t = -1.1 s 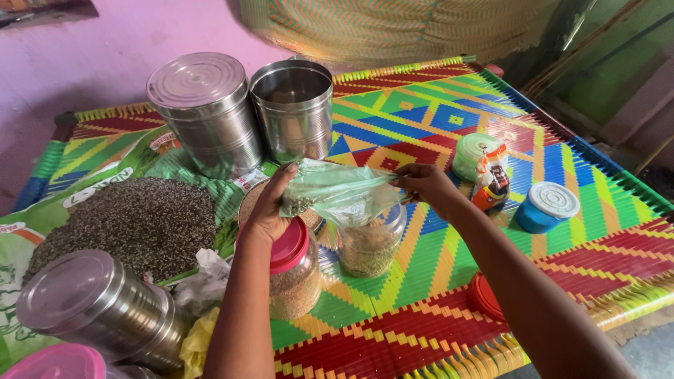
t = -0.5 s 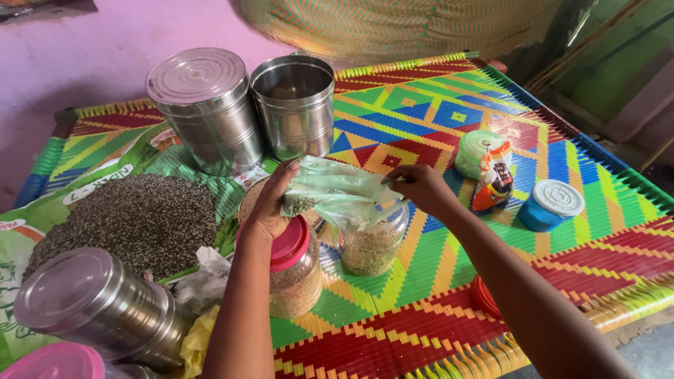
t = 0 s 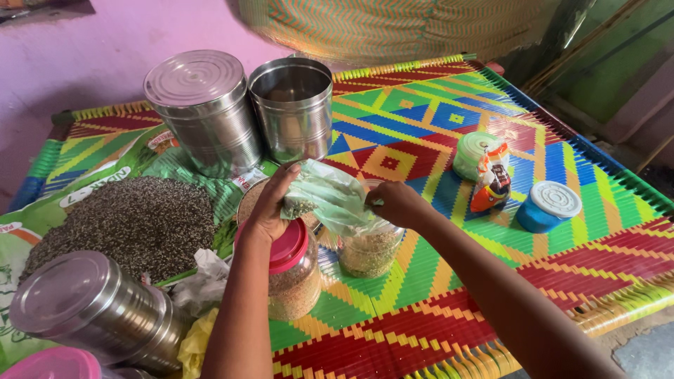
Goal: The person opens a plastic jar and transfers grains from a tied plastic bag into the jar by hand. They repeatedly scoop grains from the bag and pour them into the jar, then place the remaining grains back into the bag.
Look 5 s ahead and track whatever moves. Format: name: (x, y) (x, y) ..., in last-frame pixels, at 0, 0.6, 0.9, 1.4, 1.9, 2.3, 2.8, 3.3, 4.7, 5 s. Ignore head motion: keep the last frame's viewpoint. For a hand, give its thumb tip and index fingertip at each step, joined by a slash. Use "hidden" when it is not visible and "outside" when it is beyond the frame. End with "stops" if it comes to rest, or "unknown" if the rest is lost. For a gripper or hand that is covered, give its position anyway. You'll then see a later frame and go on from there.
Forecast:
thin light green plastic bag: (330, 198) (311, 189) (307, 172) (332, 200) (353, 194) (374, 189) (365, 207) (366, 209) (362, 210) (369, 214)
left hand: (297, 171)/(307, 161) (296, 167)/(308, 161) (288, 159)/(314, 165) (303, 171)/(320, 166) (306, 174)/(323, 169) (308, 177)/(323, 169) (317, 180)/(325, 169) (341, 211)/(334, 215) (365, 249)/(351, 222) (366, 243)/(357, 219)
right hand: (374, 210)/(366, 205) (306, 225)/(306, 192) (291, 209)/(290, 192) (328, 187)/(317, 159) (349, 166)/(342, 154) (402, 157)/(397, 147) (378, 196)/(367, 185) (383, 193)/(381, 184) (378, 192)/(365, 187) (380, 191)/(372, 189)

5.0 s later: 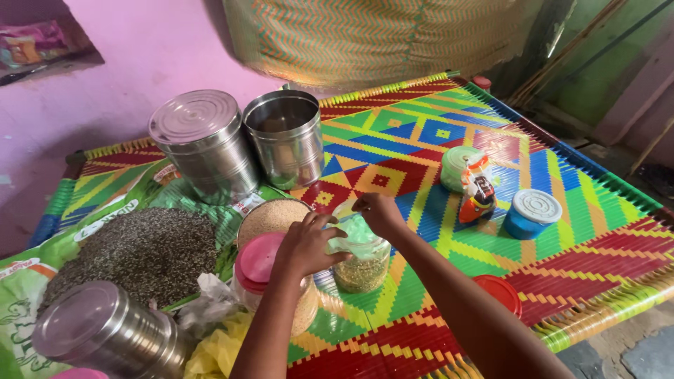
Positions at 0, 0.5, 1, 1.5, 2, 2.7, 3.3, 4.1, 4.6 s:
thin light green plastic bag: (356, 232) (347, 236) (350, 231) (349, 224) (350, 223) (348, 221) (358, 226) (348, 224) (330, 224)
left hand: (350, 260)/(342, 237) (346, 257)/(343, 240) (345, 252)/(338, 237) (339, 240)/(333, 210) (339, 242)/(331, 208) (339, 241)/(332, 208) (341, 241)/(344, 214) (341, 243)/(327, 203) (317, 240)/(317, 212)
right hand: (365, 209)/(358, 208) (361, 222)/(363, 222) (351, 209)/(354, 208) (352, 220)/(358, 203) (380, 208)/(377, 189) (361, 216)/(361, 212) (367, 200)/(359, 192) (352, 211)/(346, 198) (347, 245)/(342, 219)

